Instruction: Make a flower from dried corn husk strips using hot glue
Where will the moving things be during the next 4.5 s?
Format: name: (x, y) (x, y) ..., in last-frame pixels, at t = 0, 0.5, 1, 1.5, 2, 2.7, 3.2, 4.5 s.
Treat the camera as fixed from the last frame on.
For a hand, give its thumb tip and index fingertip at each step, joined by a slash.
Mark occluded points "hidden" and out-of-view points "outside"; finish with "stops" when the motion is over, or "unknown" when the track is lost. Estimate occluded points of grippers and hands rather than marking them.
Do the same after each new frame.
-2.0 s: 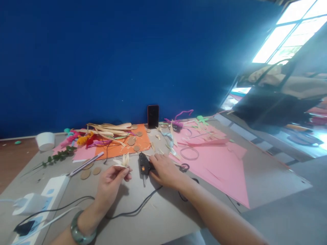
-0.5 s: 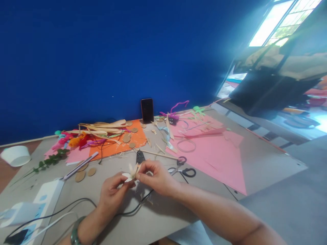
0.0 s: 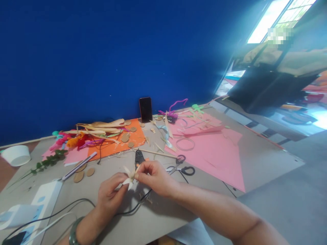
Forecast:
corn husk flower: (131, 178) (131, 179) (129, 174) (129, 174) (129, 176) (128, 176) (129, 176) (90, 155)
left hand: (127, 181)/(131, 184) (126, 182)/(131, 184) (128, 179)/(130, 184) (128, 179)/(130, 184) (128, 180)/(131, 185) (128, 180)/(130, 185) (128, 180)/(131, 184) (96, 159)/(96, 160)
right hand: (134, 176)/(137, 179) (133, 176)/(137, 179) (133, 175)/(132, 179) (133, 176)/(133, 179) (132, 176)/(133, 179) (133, 177)/(133, 179) (134, 176)/(133, 179) (118, 179)/(118, 176)

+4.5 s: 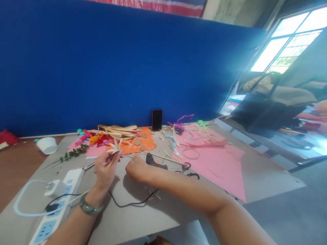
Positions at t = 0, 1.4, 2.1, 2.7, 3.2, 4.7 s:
corn husk flower: (117, 148) (139, 172) (145, 172) (145, 173) (144, 171) (140, 167)
left hand: (121, 152)/(120, 153) (138, 171)/(139, 171) (142, 171)/(142, 173) (142, 173)/(143, 171) (139, 171)/(144, 173) (139, 170)/(140, 173)
right hand: (131, 175)/(131, 173) (150, 160)/(150, 162) (147, 165)/(148, 167) (147, 166)/(147, 167) (148, 165)/(146, 166) (150, 168)/(147, 159)

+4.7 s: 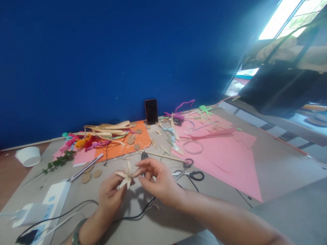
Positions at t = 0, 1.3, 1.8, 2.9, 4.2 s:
corn husk flower: (129, 177) (128, 178) (126, 180) (130, 185) (132, 183)
left hand: (129, 180)/(131, 183) (129, 180)/(130, 186) (126, 182)/(128, 187) (126, 187)/(130, 188) (128, 186)/(131, 188)
right hand: (140, 179)/(136, 167) (132, 183)/(130, 181) (132, 185)/(129, 185) (133, 181)/(141, 188) (132, 185)/(136, 185)

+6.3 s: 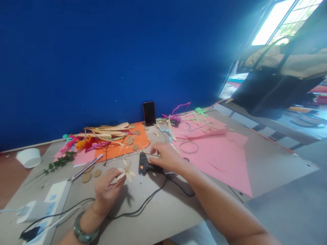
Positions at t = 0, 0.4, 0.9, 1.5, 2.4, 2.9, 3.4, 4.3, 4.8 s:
corn husk flower: (126, 172) (124, 173) (117, 166) (117, 165) (117, 166) (118, 166) (118, 166) (117, 165) (120, 176)
black hot glue gun: (145, 164) (143, 164) (146, 154) (140, 164) (139, 165) (139, 165) (139, 165) (141, 162) (144, 169)
right hand: (150, 159)/(151, 157) (152, 169)/(147, 162) (148, 164)/(148, 164) (142, 172)/(142, 179) (142, 173)/(139, 176) (141, 174)/(138, 175) (141, 174)/(137, 175) (143, 170)/(142, 171) (153, 174)/(149, 166)

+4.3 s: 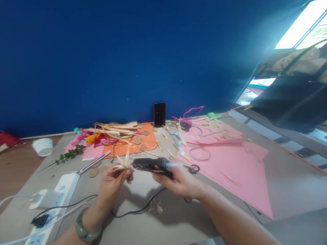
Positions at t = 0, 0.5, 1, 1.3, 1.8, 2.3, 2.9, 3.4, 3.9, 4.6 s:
corn husk flower: (125, 165) (129, 176) (139, 182) (141, 183) (138, 181) (136, 176) (134, 171) (137, 172) (143, 167) (142, 172)
black hot glue gun: (152, 165) (153, 173) (153, 183) stops
left hand: (130, 170)/(129, 172) (133, 177)/(131, 181) (139, 183)/(140, 186) (139, 184)/(140, 189) (135, 182)/(137, 185) (133, 178)/(135, 182) (135, 173)/(133, 178) (142, 173)/(139, 180) (145, 171)/(143, 171) (141, 175)/(140, 176)
right hand: (154, 174)/(153, 175) (162, 178)/(157, 170) (144, 178)/(144, 179) (144, 179)/(145, 183) (145, 179)/(142, 183) (148, 181)/(139, 180) (143, 177)/(144, 171) (143, 174)/(143, 177) (145, 170)/(146, 175) (142, 174)/(143, 178)

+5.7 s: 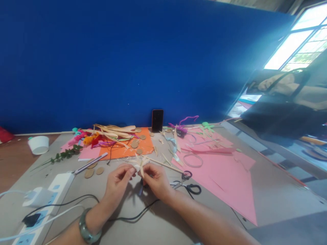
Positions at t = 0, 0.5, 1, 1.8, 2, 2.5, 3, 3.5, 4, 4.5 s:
corn husk flower: (141, 167) (142, 165) (142, 165) (140, 169) (137, 171) (137, 173) (137, 175) (137, 176) (134, 175) (131, 169)
left hand: (133, 169)/(135, 175) (135, 173)/(132, 175) (129, 165)/(131, 177) (135, 173)/(136, 169) (135, 174)/(135, 174) (136, 176)/(136, 176) (136, 177)/(137, 176) (135, 177)/(137, 177) (132, 176)/(133, 176) (132, 172)/(131, 174)

